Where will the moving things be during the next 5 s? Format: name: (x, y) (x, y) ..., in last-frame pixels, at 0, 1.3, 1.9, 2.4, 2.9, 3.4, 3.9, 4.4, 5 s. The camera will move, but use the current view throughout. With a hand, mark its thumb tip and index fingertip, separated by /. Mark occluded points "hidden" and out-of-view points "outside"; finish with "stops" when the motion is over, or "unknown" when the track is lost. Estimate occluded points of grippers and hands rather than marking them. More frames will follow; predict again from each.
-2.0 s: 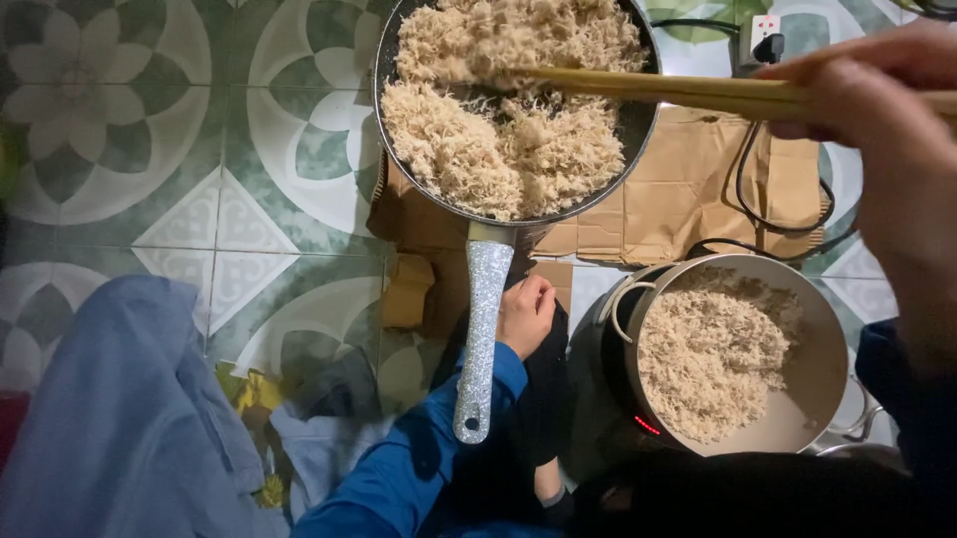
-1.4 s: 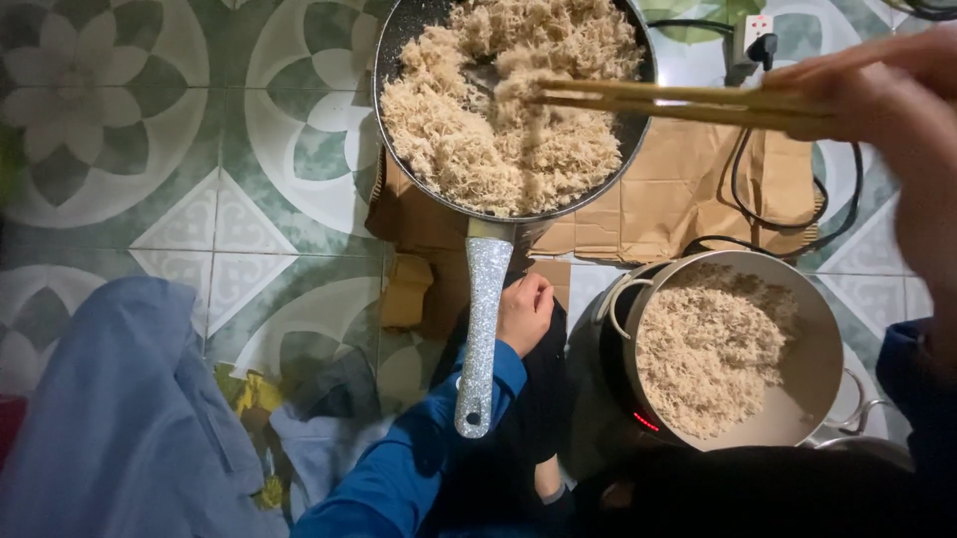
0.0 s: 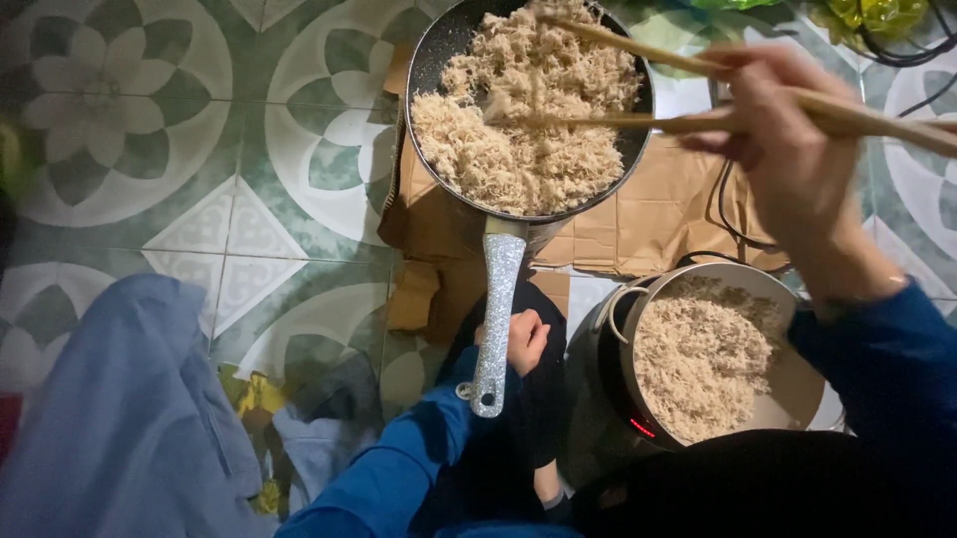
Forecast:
pair of long wooden chopsticks: (733, 97) (743, 120) (744, 120) (756, 127) (744, 130) (751, 139) (720, 149) (718, 164) (692, 181)
left hand: (547, 327)/(535, 337) (539, 320)/(530, 331) (538, 316)/(528, 327) stops
right hand: (743, 69)/(704, 65) (777, 87)/(744, 99) (810, 94)/(773, 87) (781, 106)/(753, 102) (838, 75)/(795, 97) (758, 114)/(732, 119) (753, 123)/(730, 137) (716, 128)/(693, 143) (689, 155)/(651, 161)

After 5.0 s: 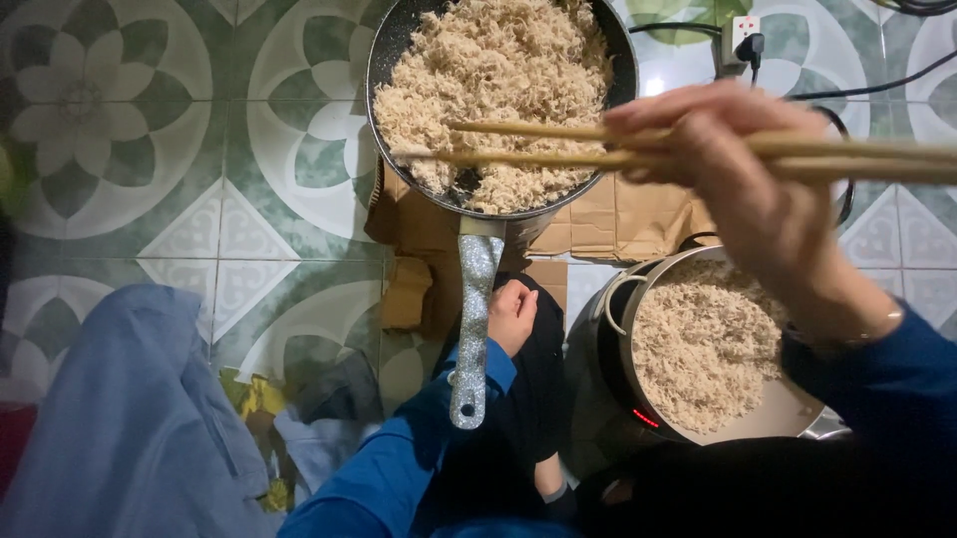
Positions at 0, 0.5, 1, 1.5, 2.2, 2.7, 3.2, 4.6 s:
pair of long wooden chopsticks: (680, 149) (685, 139) (732, 69) (668, 129) (639, 131) (692, 93) (669, 133) (666, 139)
right hand: (676, 121)/(636, 130) (693, 94)/(657, 123) (836, 22)/(765, 66) (681, 100)/(662, 117) (613, 104)/(578, 106) (775, 41)/(720, 75) (650, 102)/(626, 127) (655, 111)/(633, 132)

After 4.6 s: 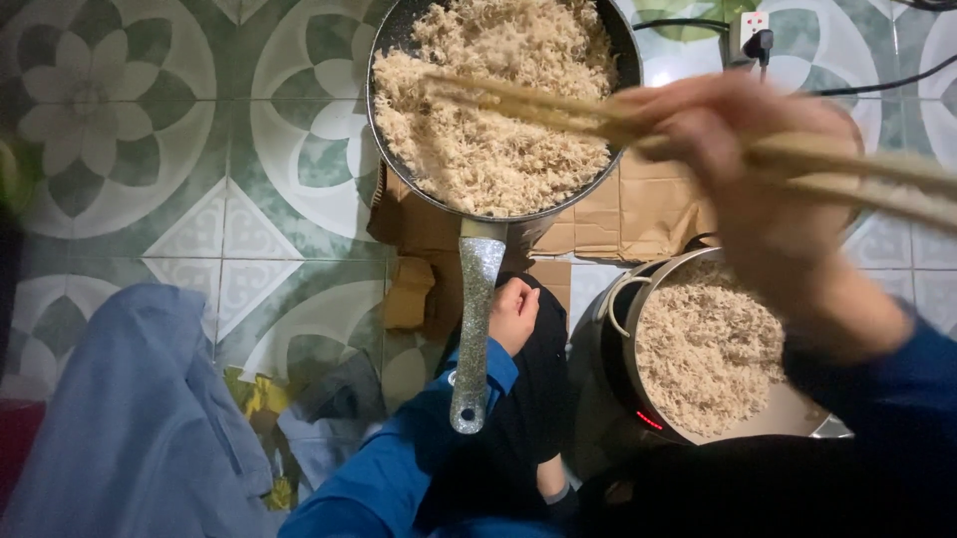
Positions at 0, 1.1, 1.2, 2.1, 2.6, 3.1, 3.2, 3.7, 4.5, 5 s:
pair of long wooden chopsticks: (680, 134) (739, 91) (724, 121) (731, 125) (746, 96) (722, 130) (735, 96) (731, 80) (845, 86) (890, 175)
right hand: (670, 107)/(646, 128) (747, 60)/(727, 83) (692, 106)/(676, 107) (754, 74)/(721, 105) (759, 74)/(735, 98) (722, 115)/(708, 115) (761, 59)/(742, 63) (742, 40)/(699, 46) outside/(946, 48) (924, 130)/(858, 140)

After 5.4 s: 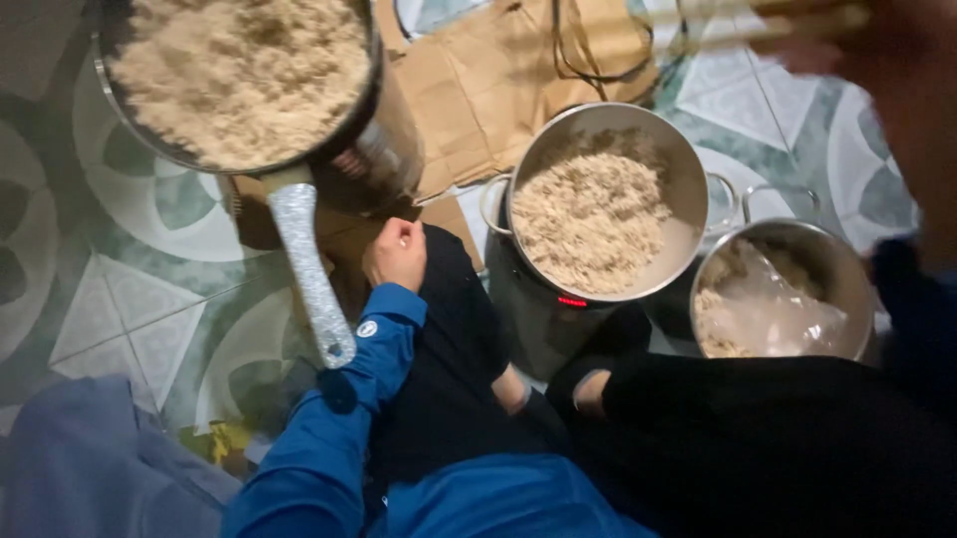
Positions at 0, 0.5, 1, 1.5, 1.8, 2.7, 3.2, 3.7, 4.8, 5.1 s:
pair of long wooden chopsticks: (695, 148) (789, 256) (791, 306) (826, 283) (777, 313) (784, 294) (745, 282) (783, 293) (789, 289) (786, 302)

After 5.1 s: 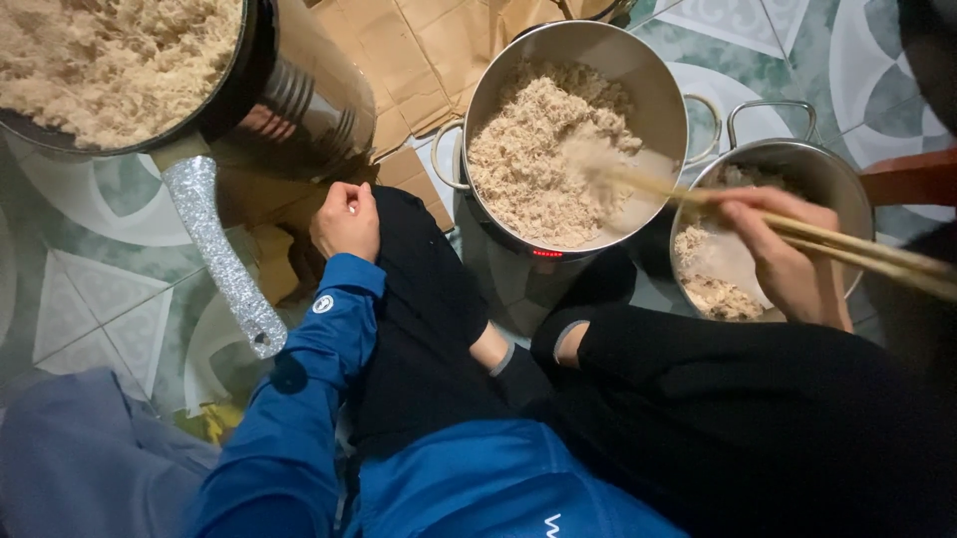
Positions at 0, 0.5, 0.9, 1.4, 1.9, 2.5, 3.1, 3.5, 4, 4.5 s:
pair of long wooden chopsticks: (763, 224) (710, 235) (710, 215) (763, 199) (733, 205) (726, 179) (748, 180) (670, 183) (734, 175) (731, 186)
right hand: (729, 204)/(713, 194) (673, 224)/(660, 217) (689, 196)/(666, 193) (770, 178)/(749, 177) (724, 171)/(707, 183) (727, 153)/(709, 165) (733, 144)/(716, 160) (650, 166)/(635, 163) (722, 151)/(706, 149) (749, 163)/(724, 174)

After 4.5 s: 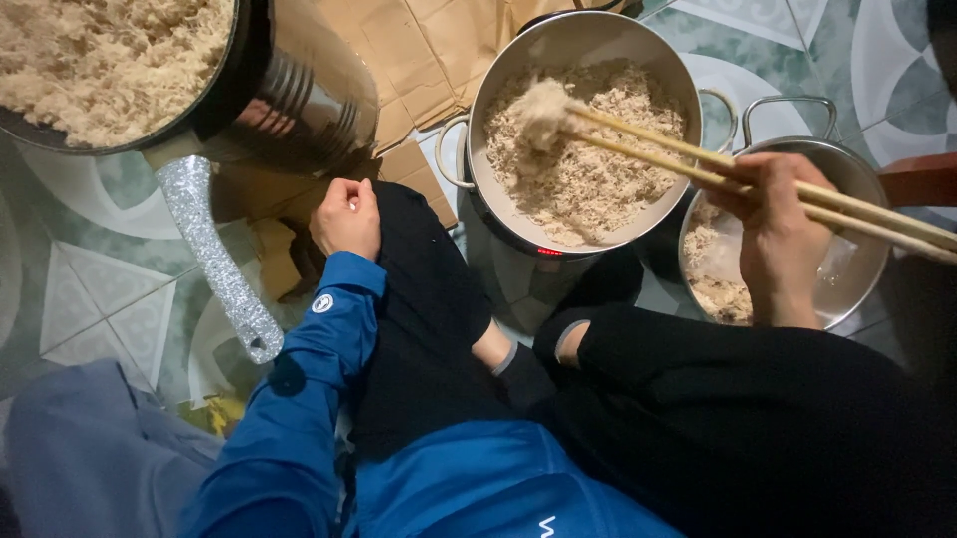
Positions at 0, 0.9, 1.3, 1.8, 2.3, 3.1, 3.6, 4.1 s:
pair of long wooden chopsticks: (748, 181) (755, 188) (708, 184) (758, 227) (750, 233) (748, 187) (758, 193) (774, 166)
right hand: (767, 157)/(741, 168) (753, 179)/(735, 168) (694, 168)/(683, 162) (720, 203)/(703, 194) (723, 205)/(700, 202) (763, 161)/(738, 168) (832, 177)/(809, 184) (812, 151)/(792, 174)

